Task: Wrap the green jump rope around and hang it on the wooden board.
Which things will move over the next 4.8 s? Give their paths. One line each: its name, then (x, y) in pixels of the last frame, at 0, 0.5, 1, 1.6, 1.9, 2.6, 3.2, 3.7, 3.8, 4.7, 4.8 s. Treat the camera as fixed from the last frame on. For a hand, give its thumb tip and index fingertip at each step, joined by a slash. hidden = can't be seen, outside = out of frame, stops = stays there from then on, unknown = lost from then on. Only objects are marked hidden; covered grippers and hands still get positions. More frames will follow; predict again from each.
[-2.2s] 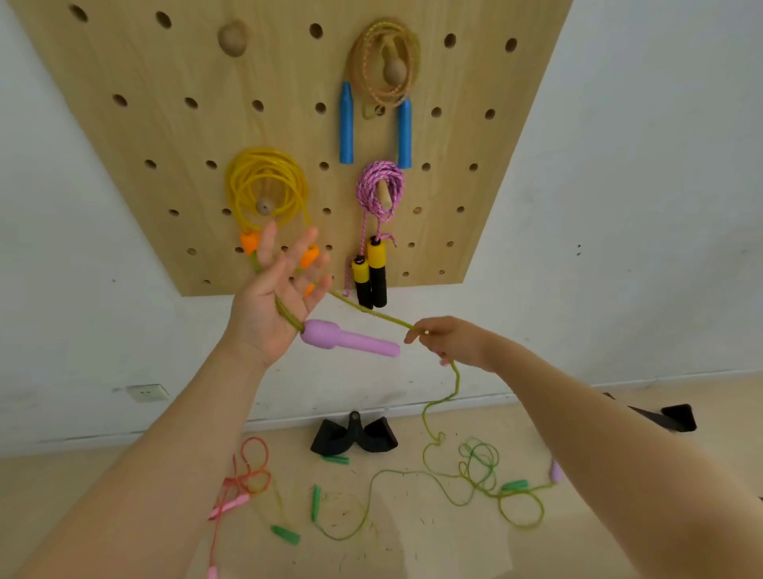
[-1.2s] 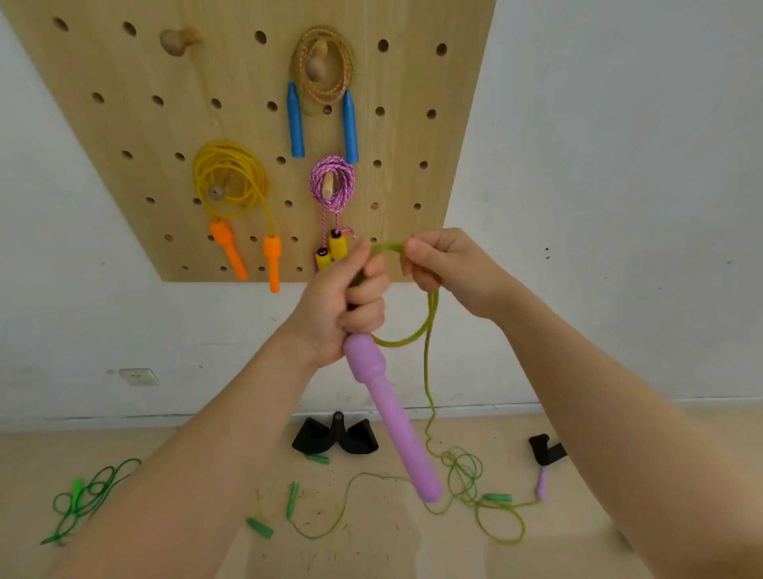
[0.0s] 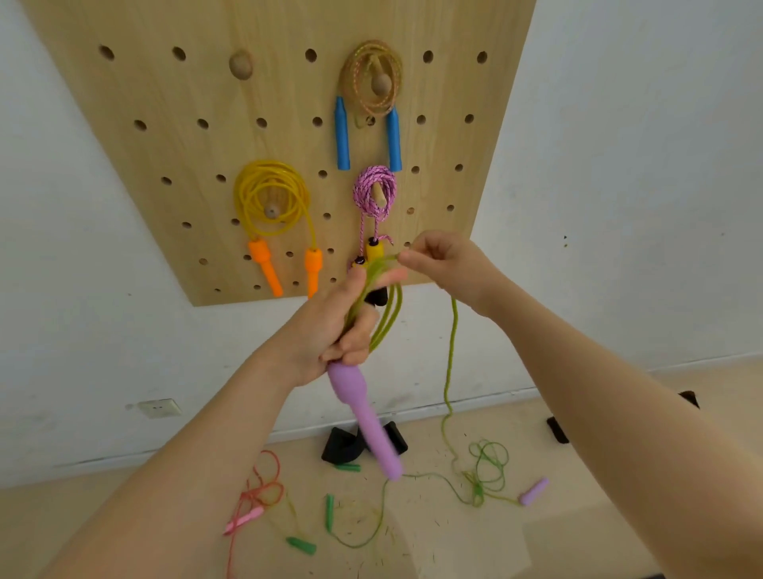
yellow-green jump rope with purple handles: (379, 328) (353, 345) (358, 341) (304, 310) (327, 315) (320, 324) (356, 318) (294, 299) (318, 305) (310, 281) (291, 294)
left hand: (362, 266)/(413, 279) (366, 277)/(359, 252) (388, 295)/(369, 311) (297, 245)/(318, 252) (342, 275)/(347, 294) (311, 262)/(325, 272) (367, 250)/(356, 300) (284, 237)/(301, 254) (333, 260)/(341, 267) (299, 224)/(314, 231) (286, 237)/(302, 239)
right hand: (398, 249)/(408, 268) (363, 357)/(378, 358) (367, 292)/(394, 294) (374, 364)/(382, 364) (348, 295)/(356, 298) (364, 364)/(346, 357) (348, 282)/(371, 262) (353, 324)/(362, 342) (340, 337)/(364, 345) (344, 303)/(343, 312) (334, 353)/(321, 331)

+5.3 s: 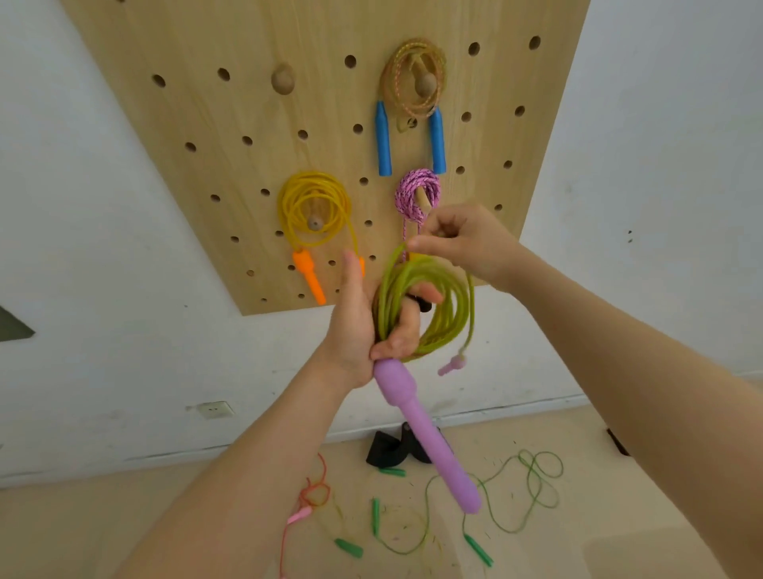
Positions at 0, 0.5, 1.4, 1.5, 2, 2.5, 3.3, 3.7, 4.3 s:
yellow-green jump rope with purple handles: (423, 316) (420, 306) (445, 324) (433, 324) (419, 323) (439, 292) (398, 303) (424, 291) (392, 293)
left hand: (360, 246)/(445, 305) (441, 278)/(434, 283) (450, 266)/(456, 264) (454, 285)/(441, 278) (416, 252)/(424, 327) (424, 284)/(429, 274) (370, 287)/(377, 285) (422, 269)/(427, 261) (382, 273)/(386, 268)
right hand: (406, 242)/(426, 252) (457, 375)/(450, 372) (496, 373)/(470, 365) (492, 397)/(453, 366) (414, 317)/(396, 253) (449, 281)/(452, 273) (425, 342)/(416, 323) (407, 269)/(421, 205) (389, 286)/(412, 276)

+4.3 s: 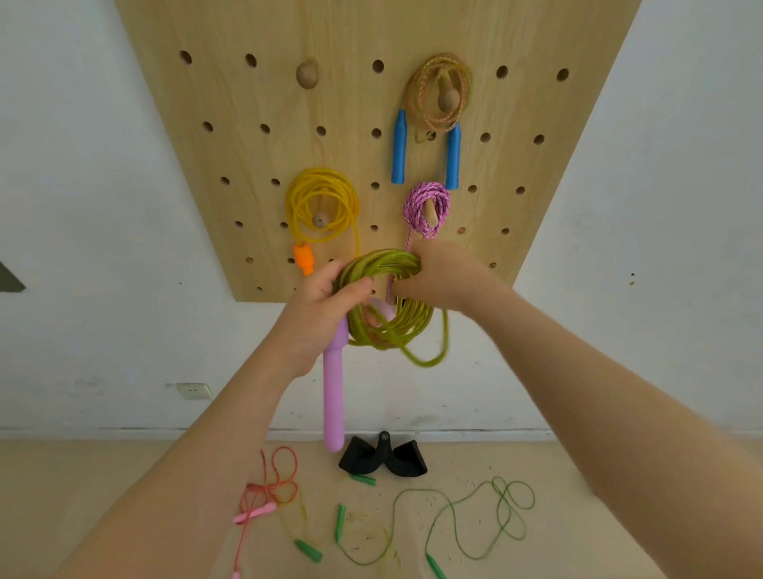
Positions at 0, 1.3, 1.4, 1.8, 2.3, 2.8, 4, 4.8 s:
yellow-green jump rope with purple handles: (384, 301) (326, 223) (328, 217) (340, 207) (285, 168) (254, 113) (307, 66) (312, 97)
left hand: (377, 279)/(382, 275) (323, 199)/(330, 219) (324, 197)/(330, 213) (324, 200)/(325, 197) (277, 164)/(280, 161) (235, 95)/(290, 112) (290, 37)/(287, 11) (291, 100)/(283, 50)
right hand: (383, 293)/(407, 286) (299, 273)/(341, 170) (301, 252)/(346, 168) (375, 184)/(363, 184) (320, 199)/(283, 153) (266, 156)/(268, 105) (317, 33)/(336, 17) (343, 131)/(356, 103)

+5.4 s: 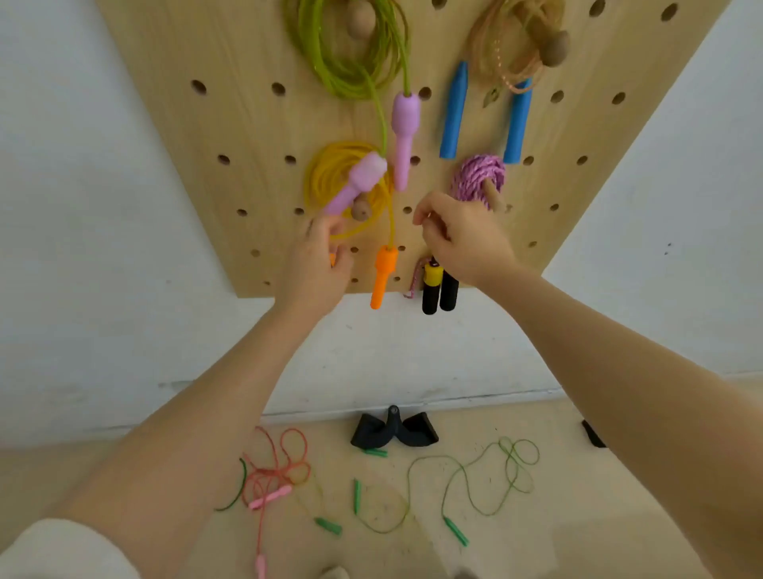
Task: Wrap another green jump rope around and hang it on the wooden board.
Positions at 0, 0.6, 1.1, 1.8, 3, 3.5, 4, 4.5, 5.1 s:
green jump rope with green handles: (451, 478) (451, 478) (463, 481) (459, 488) (651, 474) outside (624, 444) (513, 443) (425, 431)
left hand: (342, 247)/(340, 225) (423, 458)/(426, 456) (402, 515)/(406, 512) (440, 471)/(442, 488) (618, 459)/(594, 401) outside outside (593, 424)/(584, 376) (452, 356)/(446, 307)
right hand: (433, 216)/(419, 215) (487, 449)/(482, 455) (454, 529)/(455, 525) (426, 520)/(418, 518) outside/(755, 495) outside (688, 461)/(663, 483) (640, 446)/(646, 445) (527, 560)/(505, 528)

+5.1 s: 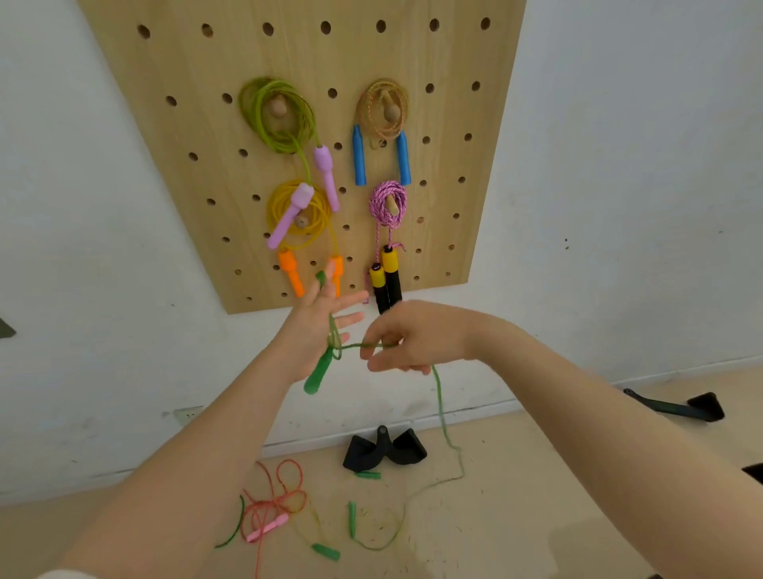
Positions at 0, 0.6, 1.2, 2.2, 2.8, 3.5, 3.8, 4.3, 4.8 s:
green jump rope with green handles: (336, 339) (331, 307) (382, 290) (403, 322) (438, 315) (448, 311) (492, 343) (451, 323) (522, 305)
left hand: (334, 273)/(339, 255) (311, 236)/(329, 215) (374, 228)/(430, 239) (389, 263)/(401, 271) (423, 257)/(444, 259) (439, 260)/(448, 255) (462, 287)/(505, 337) (453, 280)/(470, 286) (521, 262)/(529, 289)
right hand: (365, 360)/(364, 360) (346, 333)/(347, 351) (412, 253)/(418, 281) (463, 361)/(457, 371) (472, 355)/(468, 368) (494, 359)/(493, 376) (514, 248)/(521, 263) (492, 364)/(490, 371) (499, 311)/(515, 330)

